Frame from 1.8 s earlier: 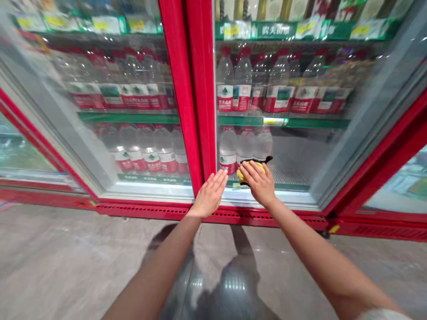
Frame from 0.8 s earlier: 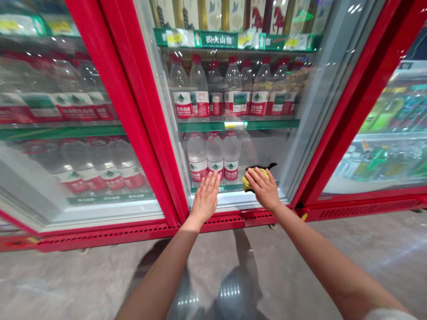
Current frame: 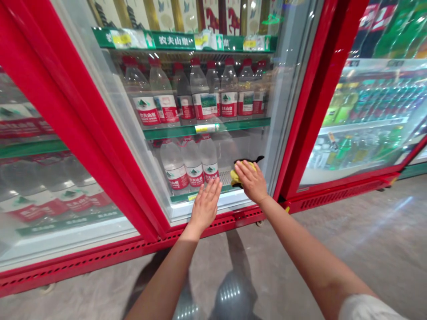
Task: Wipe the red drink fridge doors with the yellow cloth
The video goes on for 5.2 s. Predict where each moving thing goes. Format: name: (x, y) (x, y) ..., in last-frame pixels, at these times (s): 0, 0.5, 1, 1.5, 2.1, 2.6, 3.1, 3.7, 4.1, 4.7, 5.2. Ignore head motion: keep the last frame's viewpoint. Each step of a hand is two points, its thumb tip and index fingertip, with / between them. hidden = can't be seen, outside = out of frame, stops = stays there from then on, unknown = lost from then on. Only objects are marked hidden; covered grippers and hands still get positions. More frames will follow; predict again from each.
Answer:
yellow and black cloth: (243, 172) (252, 171) (266, 172) (274, 174) (276, 166) (278, 163) (265, 167) (264, 160) (253, 168) (242, 161) (229, 166)
left hand: (212, 201)/(222, 184) (218, 201)/(229, 184) (226, 201)/(237, 184) (229, 201)/(242, 184) (230, 199)/(242, 183) (230, 198)/(239, 183) (231, 196)/(239, 180) (221, 196)/(230, 179) (213, 196)/(223, 178) (194, 197)/(201, 178) (177, 206)/(185, 185)
right hand: (242, 179)/(233, 169) (250, 179)/(242, 167) (266, 179)/(270, 160) (276, 181)/(278, 160) (279, 173)/(290, 156) (279, 168)/(292, 152) (266, 173)/(266, 151) (264, 164)/(265, 145) (250, 174)/(243, 161) (238, 165)/(238, 150) (227, 169)/(222, 156)

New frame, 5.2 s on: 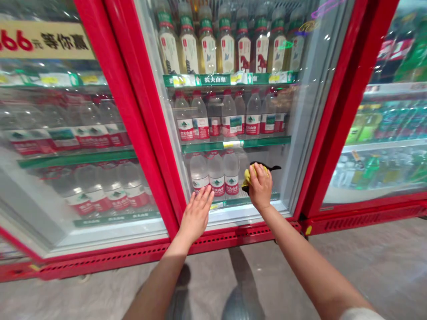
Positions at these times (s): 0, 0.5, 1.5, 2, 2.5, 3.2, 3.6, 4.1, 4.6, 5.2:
yellow and black cloth: (254, 177) (240, 176) (202, 185) (191, 188) (193, 198) (176, 172) (175, 166) (183, 179) (193, 168) (209, 183)
left hand: (205, 211)/(214, 192) (194, 214)/(203, 195) (177, 219)/(184, 197) (171, 220)/(178, 198) (167, 222)/(175, 199) (159, 216)/(162, 193) (159, 205)/(154, 181) (156, 201)/(147, 177) (166, 201)/(166, 178) (177, 200)/(178, 180)
right hand: (251, 180)/(248, 167) (233, 181)/(232, 169) (202, 192)/(195, 183) (189, 199)/(180, 189) (188, 208)/(177, 201) (171, 186)/(158, 179) (173, 179)/(155, 172) (184, 188)/(173, 188) (193, 180)/(179, 174) (206, 188)/(195, 180)

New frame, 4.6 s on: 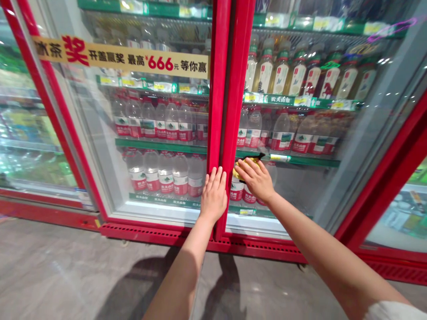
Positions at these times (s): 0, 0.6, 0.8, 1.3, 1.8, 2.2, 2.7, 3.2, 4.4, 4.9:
yellow and black cloth: (247, 168) (257, 185) (260, 171) (285, 173) (309, 174) (315, 175) (323, 182) (341, 184) (363, 184) (379, 156)
left hand: (222, 191)/(227, 171) (229, 193)/(235, 175) (237, 195)/(243, 179) (252, 200)/(261, 182) (268, 204)/(280, 186) (281, 201)/(295, 183) (286, 198)/(300, 180) (304, 199)/(319, 183) (304, 195)/(314, 182) (302, 196)/(318, 180)
right hand: (244, 179)/(235, 171) (252, 189)/(245, 179) (257, 184)/(247, 175) (280, 181)/(275, 168) (303, 181)/(303, 166) (310, 184)/(310, 168) (322, 191)/(314, 183) (339, 192)/(330, 186) (359, 189)/(355, 184) (378, 163)/(373, 155)

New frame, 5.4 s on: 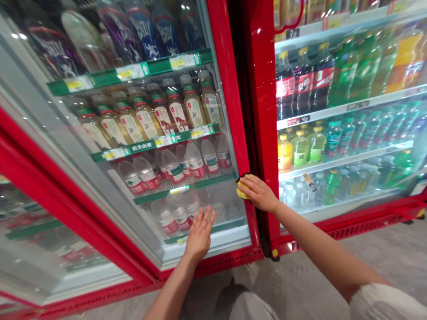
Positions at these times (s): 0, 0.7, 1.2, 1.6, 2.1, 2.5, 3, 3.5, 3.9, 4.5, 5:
yellow and black cloth: (246, 188) (239, 185) (236, 183) (231, 197) (216, 197) (194, 210) (175, 216) (155, 225) (138, 229) (125, 226) (106, 211)
left hand: (203, 233)/(215, 212) (206, 233)/(215, 211) (198, 222)/(195, 202) (186, 227)/(186, 209) (174, 230)/(171, 211) (167, 231)/(161, 213) (156, 236)/(148, 218) (148, 243)/(137, 225) (132, 253)/(119, 235) (119, 257)/(106, 239) (111, 260)/(98, 241)
right hand: (247, 190)/(237, 186) (238, 192)/(226, 189) (235, 190)/(223, 182) (231, 202)/(217, 197) (216, 201)/(204, 198) (195, 213)/(183, 215) (182, 224)/(166, 229) (163, 229)/(143, 237) (146, 237)/(127, 242) (131, 239)/(111, 242) (109, 225)/(92, 222)

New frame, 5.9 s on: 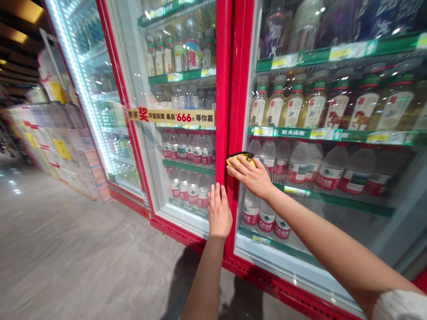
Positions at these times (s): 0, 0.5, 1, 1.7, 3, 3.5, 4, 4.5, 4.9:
yellow and black cloth: (241, 164) (243, 137) (244, 188) (245, 199) (287, 200) (298, 197) (312, 195) (338, 194) (367, 207)
left hand: (223, 206)/(224, 185) (223, 204)/(225, 183) (224, 204)/(225, 184) (229, 203)/(231, 185) (253, 200)/(255, 179) (277, 206)/(275, 182) (287, 212)/(290, 185) (292, 215)/(311, 194) (305, 213)/(330, 195)
right hand: (240, 175)/(228, 169) (239, 149)/(228, 144) (244, 199)/(236, 195) (243, 209)/(235, 205) (284, 209)/(270, 198) (296, 208)/(283, 198) (309, 208)/(295, 197) (333, 208)/(319, 196) (360, 217)/(345, 201)

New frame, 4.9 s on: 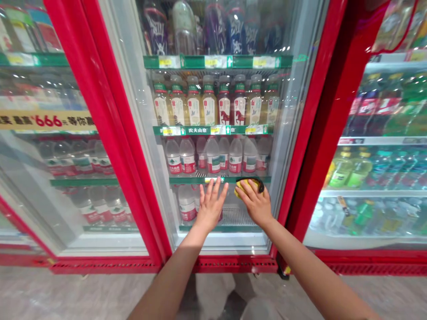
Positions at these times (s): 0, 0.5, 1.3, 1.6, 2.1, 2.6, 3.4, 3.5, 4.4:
yellow and black cloth: (249, 188) (263, 176) (289, 186) (291, 171) (285, 159) (264, 164) (244, 141) (232, 148) (194, 146)
left hand: (216, 204)/(228, 185) (233, 201)/(242, 177) (244, 199)/(257, 179) (247, 197)/(259, 177) (242, 192)/(255, 172) (230, 188)/(239, 164) (203, 188)/(208, 163) (199, 188)/(205, 163) (165, 193)/(166, 167)
right hand: (247, 196)/(237, 187) (260, 187)/(249, 178) (284, 189)/(278, 178) (287, 178)/(285, 165) (281, 166)/(277, 154) (265, 172)/(255, 160) (236, 149)/(234, 135) (225, 159)/(220, 146) (189, 156)/(180, 145)

